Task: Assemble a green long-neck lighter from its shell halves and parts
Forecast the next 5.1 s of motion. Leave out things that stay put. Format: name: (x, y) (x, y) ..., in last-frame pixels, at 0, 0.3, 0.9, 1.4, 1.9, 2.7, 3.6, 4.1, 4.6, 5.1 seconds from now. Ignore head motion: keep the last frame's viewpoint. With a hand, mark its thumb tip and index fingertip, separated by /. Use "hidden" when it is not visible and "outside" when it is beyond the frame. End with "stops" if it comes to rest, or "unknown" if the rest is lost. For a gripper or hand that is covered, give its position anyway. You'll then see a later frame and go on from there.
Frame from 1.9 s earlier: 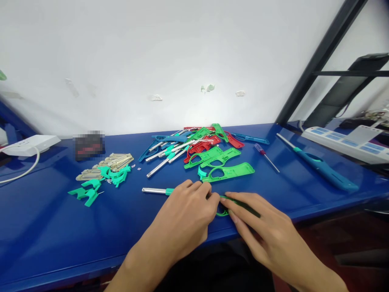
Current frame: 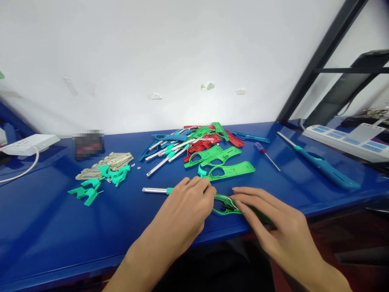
metal neck tube with teal slider: (165, 191) (167, 189) (166, 192) (165, 195) (164, 195) (164, 197) (195, 194) (150, 191) (149, 194) (154, 186)
left hand: (202, 197)/(212, 202) (205, 199)/(212, 202) (204, 200)/(212, 205) (204, 201)/(212, 206) (201, 197)/(211, 205) (208, 200)/(213, 205) (192, 195)/(200, 199) (187, 193)/(200, 202) (185, 194)/(200, 201) (186, 191)/(202, 198)
right hand: (243, 205)/(233, 200) (242, 202)/(236, 203) (258, 207)/(233, 203) (253, 209)/(234, 212) unknown

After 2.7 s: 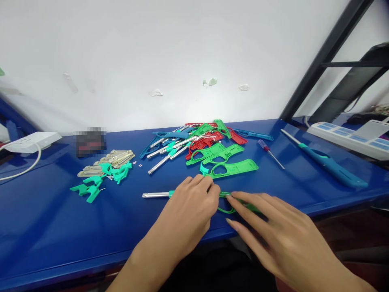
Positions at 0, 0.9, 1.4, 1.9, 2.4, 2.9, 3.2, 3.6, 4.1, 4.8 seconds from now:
metal neck tube with teal slider: (166, 195) (198, 192) (152, 188) (151, 191) (156, 184) (156, 187) (158, 186) stops
left hand: (211, 197)/(215, 203) (195, 193)/(202, 196) (189, 190)/(202, 200) (187, 192)/(203, 199) (188, 189)/(204, 196) (192, 187)/(205, 198) (189, 190)/(210, 195) (185, 189)/(203, 196) (187, 188)/(205, 196) (204, 191)/(206, 195)
right hand: (237, 221)/(229, 201) (227, 205)/(217, 189) (222, 205)/(215, 191) (223, 204)/(215, 191) (224, 204)/(216, 191) (224, 204)/(217, 190) (225, 203)/(218, 190) (225, 203)/(217, 190) (225, 203)/(217, 190) (234, 204)/(227, 189)

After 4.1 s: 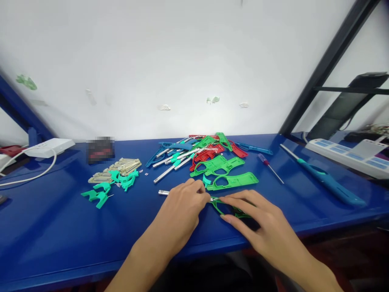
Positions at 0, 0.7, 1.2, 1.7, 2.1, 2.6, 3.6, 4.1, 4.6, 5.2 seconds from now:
green lighter shell half: (238, 211) (239, 208) (240, 210) (241, 210) (241, 210) (241, 210) (235, 212) (245, 212) stops
metal neck tube with teal slider: (166, 193) (165, 195) (177, 195) (177, 194) (178, 194) (178, 193) (180, 192) stops
left hand: (191, 198)/(208, 207) (207, 201)/(209, 206) (203, 206)/(218, 207) (206, 208)/(220, 208) (207, 210)/(219, 208) (206, 209)/(221, 210) (219, 206)/(221, 211) (221, 208)/(222, 212) (219, 209)/(222, 211) (219, 212)/(229, 208)
right hand: (227, 214)/(220, 201) (235, 215)/(229, 201) (236, 216)/(229, 202) (236, 217)/(229, 202) (235, 216)/(228, 201) (236, 217)/(229, 203) (235, 218)/(227, 203) (253, 207)/(245, 206) (250, 206)/(243, 209) (246, 204)/(245, 212)

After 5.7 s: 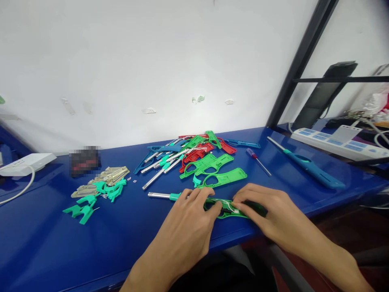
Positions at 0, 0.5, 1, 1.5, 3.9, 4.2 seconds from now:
green lighter shell half: (236, 210) (237, 210) (238, 210) (231, 209) (217, 215) (217, 215)
metal neck tube with teal slider: (170, 196) (171, 197) (171, 197) (171, 196) (167, 204) (167, 204)
clear gas tank: hidden hidden hidden hidden (76, 165) (57, 174)
left hand: (208, 213)/(223, 206) (206, 214)/(224, 206) (205, 214)/(222, 208) (206, 215)/(224, 209) (62, 160)/(86, 158) (64, 167)/(68, 163)
right hand: (235, 202)/(234, 210) (236, 203)/(234, 210) (239, 206)/(231, 199) (237, 218)/(223, 204) (210, 205)/(207, 198) (139, 189)/(136, 179)

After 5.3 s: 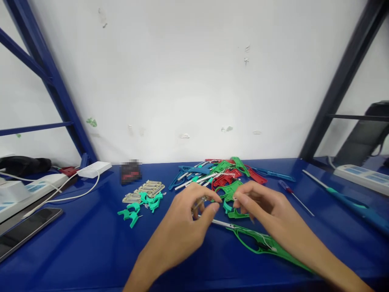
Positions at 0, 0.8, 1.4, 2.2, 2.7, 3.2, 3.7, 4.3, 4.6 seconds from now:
clear gas tank: (198, 208) (227, 209) (228, 207) (252, 224) (254, 225) (256, 228) stops
small white plastic piece: (235, 200) (235, 210) (251, 209) (242, 219) (243, 222) (248, 229) (252, 233) stops
left hand: (216, 203)/(221, 205) (236, 197)/(237, 211) (232, 196)/(228, 212) (241, 204)/(234, 227) (243, 206)/(239, 229) (247, 209)/(241, 236) (247, 216)/(243, 242) stops
right hand: (237, 194)/(235, 205) (234, 214)/(228, 202) (240, 213)/(249, 213) (240, 220)/(247, 223) (246, 226)/(239, 216) (250, 228)/(241, 223) (253, 233)/(251, 241) (252, 227)/(254, 240) (254, 225)/(253, 236)

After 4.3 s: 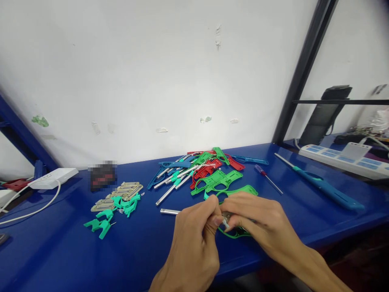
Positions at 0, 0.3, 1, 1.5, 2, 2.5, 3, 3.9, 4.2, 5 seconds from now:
clear gas tank: (230, 218) (230, 218) (235, 211) (238, 205) (261, 221) (259, 221) (257, 219) (254, 219) (252, 219) (251, 213)
small white plastic piece: (225, 221) (227, 222) (229, 210) (231, 203) (253, 219) (251, 220) (249, 218) (247, 218) (246, 218) (244, 215)
left hand: (221, 207)/(217, 234) (222, 208)/(218, 234) (224, 206)/(231, 215) (221, 203)/(232, 203) (234, 214)/(238, 222) (234, 218)/(238, 225) (232, 216)/(238, 221) (234, 218)/(237, 223) (235, 218)/(237, 222) (181, 197)/(184, 199)
right hand: (225, 217)/(228, 229) (228, 215)/(227, 226) (227, 210)/(221, 211) (237, 195)/(248, 226) (253, 203)/(256, 221) (251, 201)/(256, 222) (252, 199)/(257, 220) (248, 202)/(250, 217) (247, 205)/(250, 218) (242, 199)/(243, 209)

